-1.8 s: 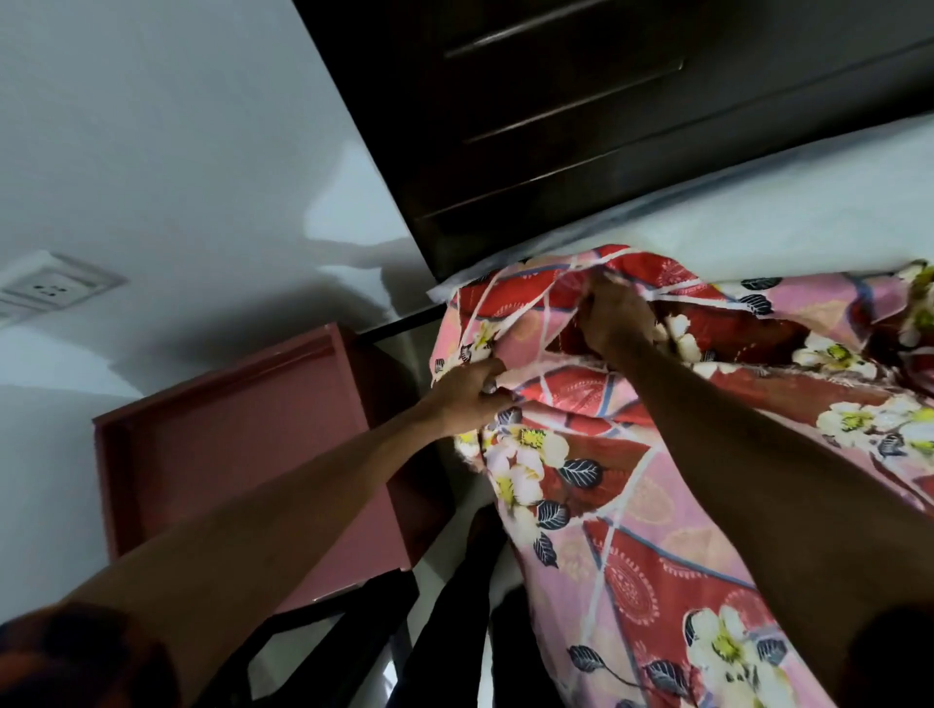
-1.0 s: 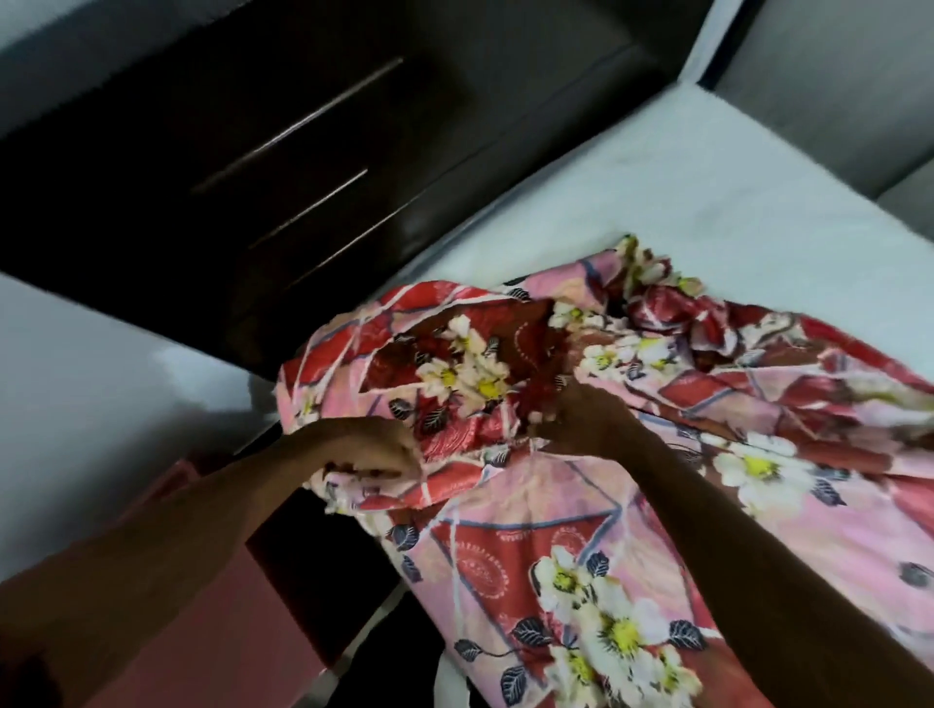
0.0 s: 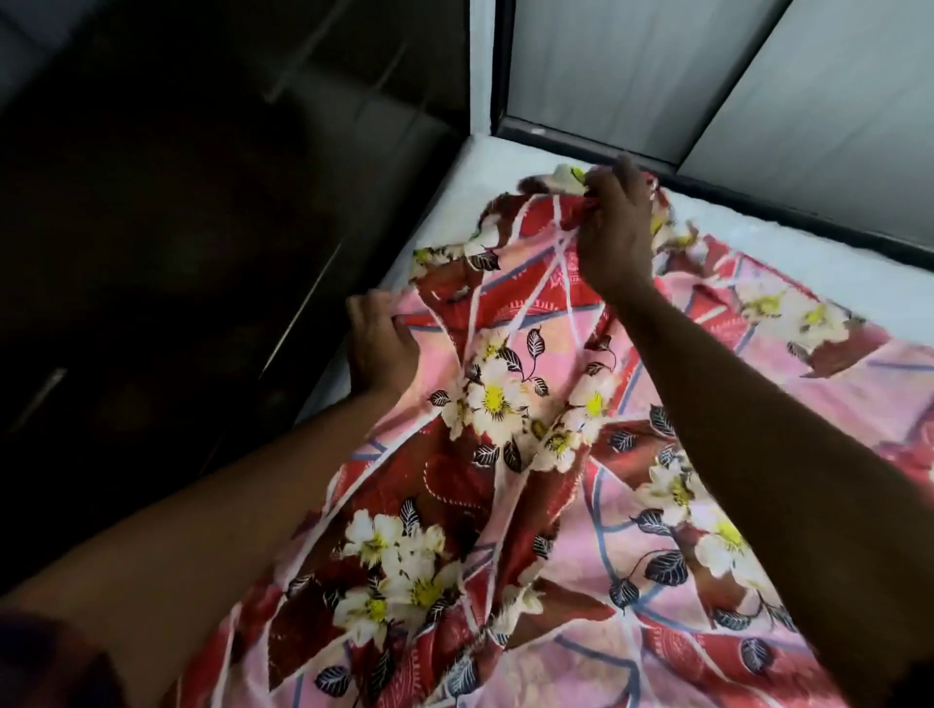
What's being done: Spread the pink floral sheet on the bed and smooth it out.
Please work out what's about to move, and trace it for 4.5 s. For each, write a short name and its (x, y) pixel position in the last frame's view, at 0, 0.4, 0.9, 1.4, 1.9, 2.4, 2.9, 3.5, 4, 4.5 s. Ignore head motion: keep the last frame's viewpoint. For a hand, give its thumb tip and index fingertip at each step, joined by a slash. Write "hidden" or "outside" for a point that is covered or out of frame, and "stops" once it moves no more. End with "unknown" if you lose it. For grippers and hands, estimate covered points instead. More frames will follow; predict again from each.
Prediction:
pink floral sheet: (562, 453) (579, 450) (612, 430) (589, 381) (591, 388) (636, 402) (694, 459) (675, 520) (611, 571) (607, 609)
left hand: (391, 324)/(390, 305) (487, 348)/(498, 333) (578, 280)/(566, 231) (557, 205)/(537, 164) (561, 204)/(558, 146) (589, 242)/(575, 189) (642, 357)/(654, 316) (389, 675)/(352, 636) (332, 665)/(308, 613) outside
right hand: (591, 210)/(584, 189) (582, 346)/(592, 308) (597, 287)/(633, 259) (576, 239)/(603, 204) (573, 243)/(605, 192) (702, 234)/(705, 224) (754, 381)/(763, 363) outside/(422, 658) outside outside

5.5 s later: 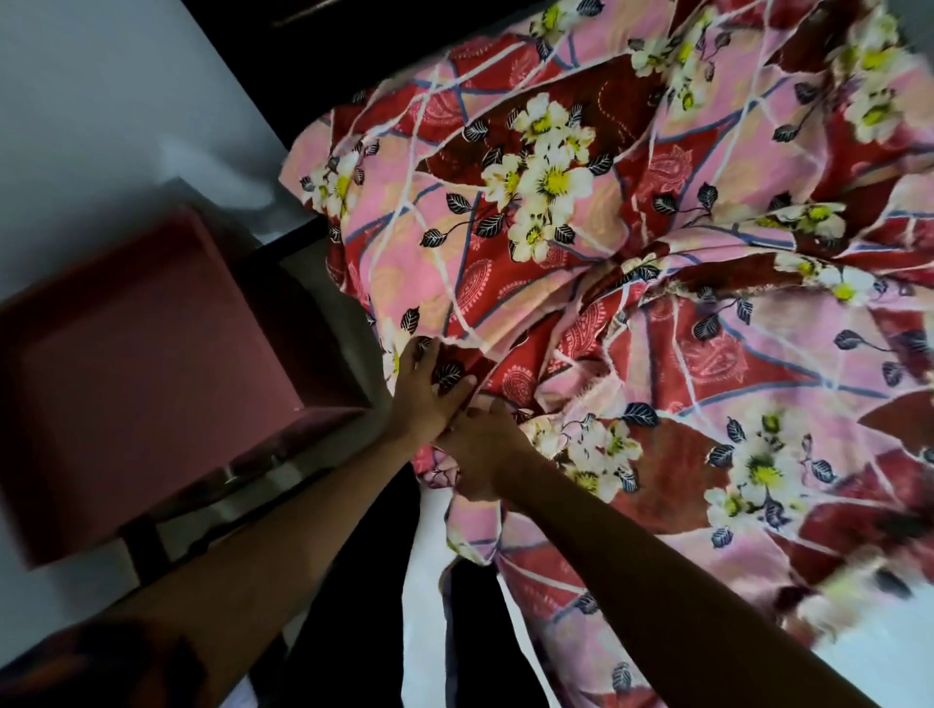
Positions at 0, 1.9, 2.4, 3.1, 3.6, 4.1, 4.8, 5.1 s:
pink floral sheet: (642, 285) (695, 354) (723, 378) (762, 412) (762, 390) (825, 400) (848, 415) (905, 452)
left hand: (475, 376)/(438, 338) (546, 531)/(552, 443) unknown
right hand: (458, 486)/(438, 432) (530, 626)/(525, 594) unknown

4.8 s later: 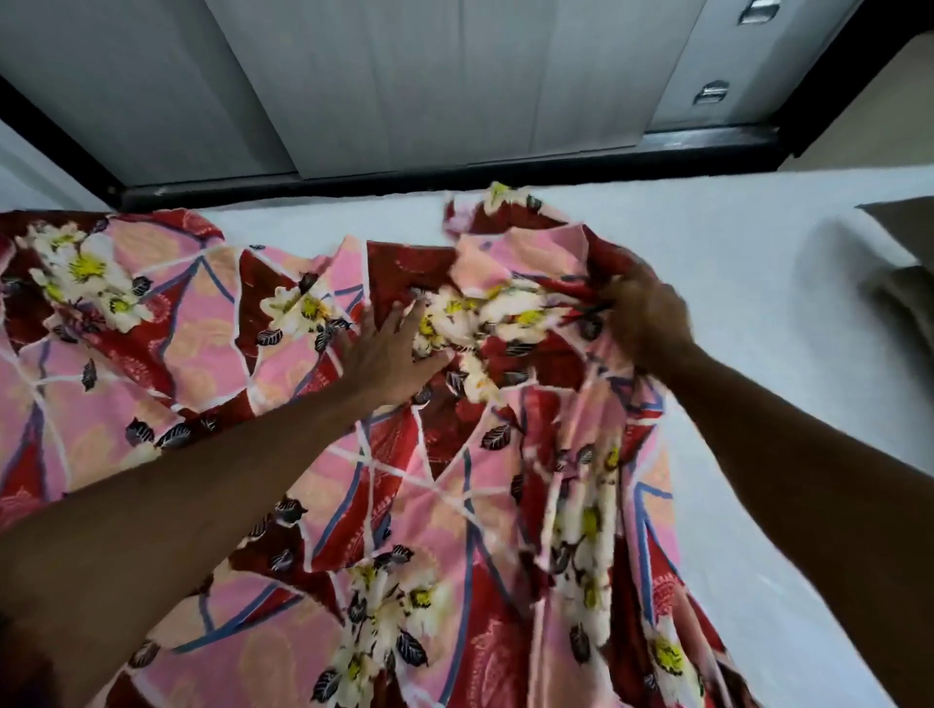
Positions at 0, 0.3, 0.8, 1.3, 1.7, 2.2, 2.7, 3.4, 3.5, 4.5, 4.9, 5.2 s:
pink floral sheet: (365, 482) (409, 457) (434, 447) (453, 424) (455, 417) (441, 459) (439, 522) (452, 576) (463, 592) (483, 635) (535, 659) (582, 647)
left hand: (451, 352)/(421, 294) (490, 334)/(470, 284) (484, 262)/(477, 215) (525, 274)/(503, 247) (484, 230)/(463, 213) (601, 439)/(596, 415) (590, 669)/(542, 588) outside outside outside outside outside
right hand: (613, 296)/(612, 298) (714, 273)/(726, 245) (744, 228)/(747, 220) (718, 289)/(749, 244) (746, 307)/(762, 279) (671, 542)/(665, 529) outside/(819, 701) outside outside outside outside outside

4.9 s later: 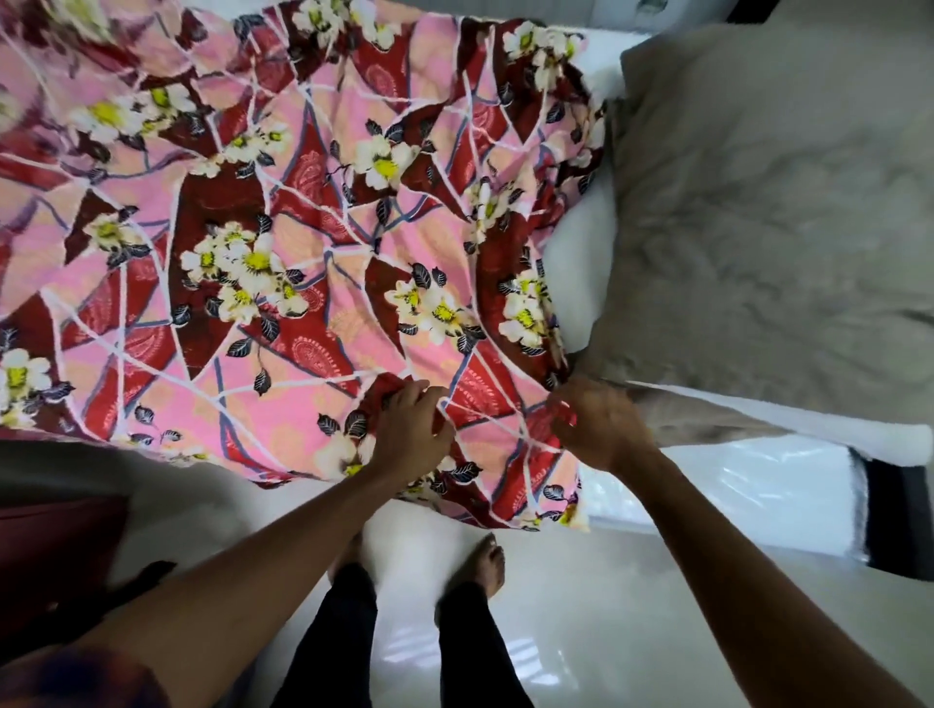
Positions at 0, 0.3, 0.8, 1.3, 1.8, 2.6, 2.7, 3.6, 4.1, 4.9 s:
pink floral sheet: (292, 263) (317, 257) (426, 229) (426, 229) (426, 229) (426, 229) (426, 229) (424, 384) (407, 386) (498, 336)
stack of grey-brown pillows: (781, 234) (781, 234) (710, 281) (707, 278) (696, 208) (350, 209) (352, 207) (356, 190) stops
left hand: (447, 426)/(442, 396) (551, 381)/(547, 361) (715, 244)/(657, 240) (710, 262)/(700, 267) (635, 159)/(658, 161) (206, 190)/(200, 154) (211, 174)/(209, 132) (595, 403)/(554, 380) (516, 410)/(522, 408) (674, 460)/(681, 446)
right hand: (551, 415)/(549, 409) (710, 376)/(701, 367) (877, 267)/outside (874, 280)/(864, 293) (909, 191)/(927, 185) (409, 233)/(436, 225) (450, 249)/(468, 247) (598, 484)/(583, 475) (580, 470)/(588, 473) (856, 578)/(873, 590)

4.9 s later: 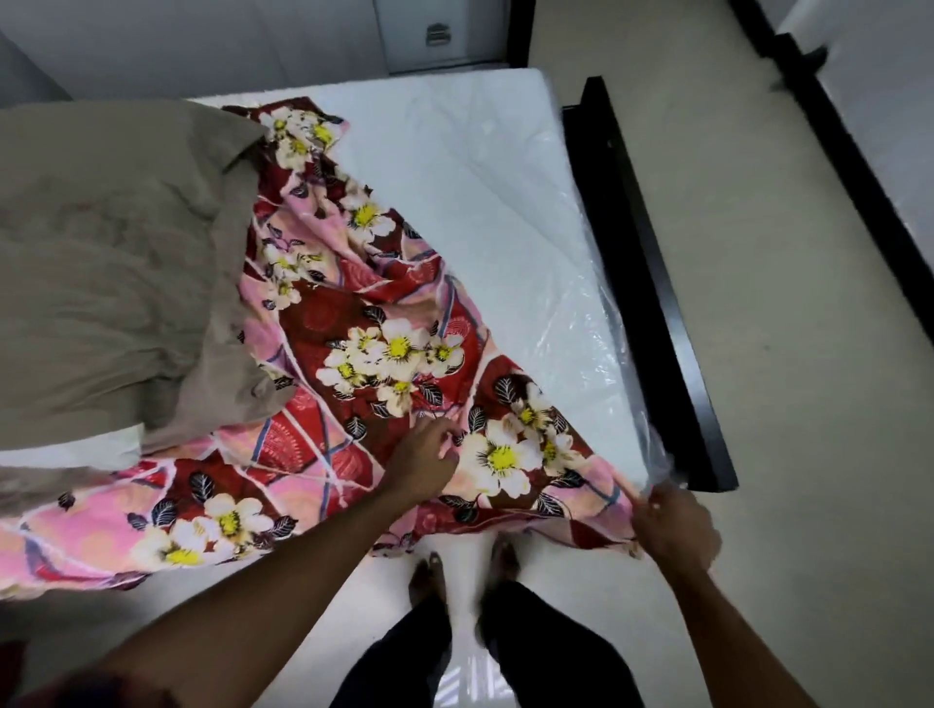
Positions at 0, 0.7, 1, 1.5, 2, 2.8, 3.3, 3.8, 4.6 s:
pink floral sheet: (306, 380) (429, 348) (433, 345) (416, 345) (380, 364) (479, 307) (458, 314) (450, 325) (422, 339)
left hand: (452, 453)/(459, 437) (616, 392)/(608, 416) (644, 422)/(644, 428) (624, 412)/(620, 433) (509, 358)/(501, 365) (643, 258)/(628, 274) (603, 302)/(610, 304) (570, 272)/(540, 299) (535, 322)/(536, 323)
right hand: (637, 508)/(651, 515) (652, 446)/(661, 446) (664, 394)/(661, 390) (559, 321)/(559, 330) (524, 353)/(534, 355) (674, 299)/(683, 300) (577, 249)/(578, 248) (584, 285)/(574, 267) (528, 284)/(546, 287)

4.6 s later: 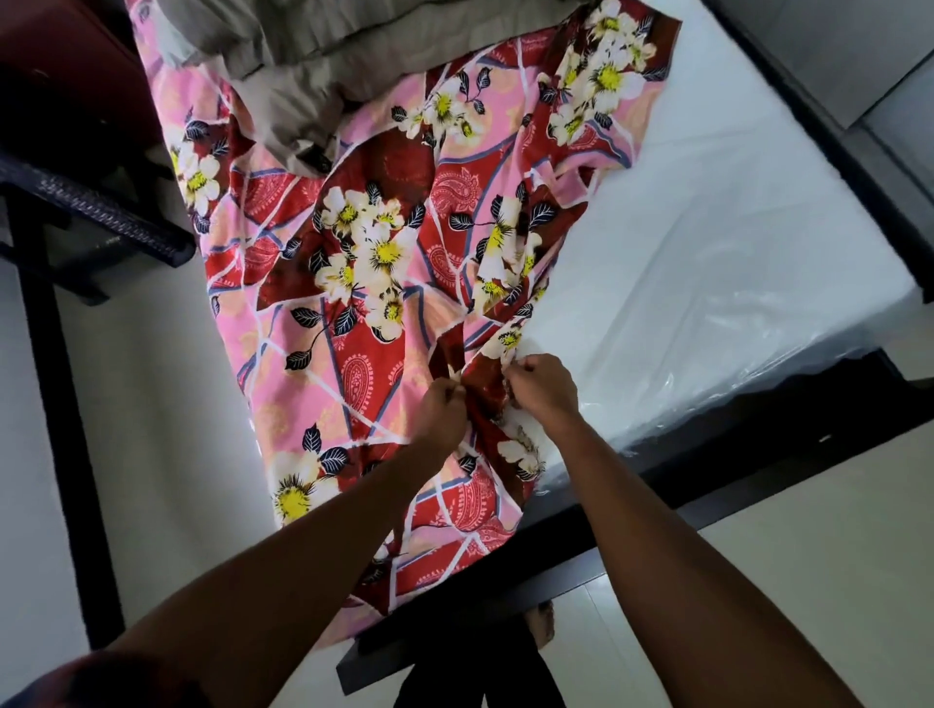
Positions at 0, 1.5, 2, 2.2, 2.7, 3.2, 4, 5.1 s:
pink floral sheet: (387, 263) (496, 213) (491, 219) (499, 224) (532, 214) (567, 194) (660, 141) (607, 101)
left hand: (458, 386)/(465, 390) (607, 347)/(611, 362) (554, 400)/(561, 422) (622, 414)/(614, 429) (761, 409)/(735, 345) (747, 392)/(728, 375) (884, 219)/(828, 217) (739, 28)/(710, 50)
right hand: (507, 364)/(510, 387) (630, 314)/(629, 324) (781, 286)/(765, 291) (797, 288)/(780, 290) outside (891, 257)/(898, 239) outside (745, 16)/(741, 21)

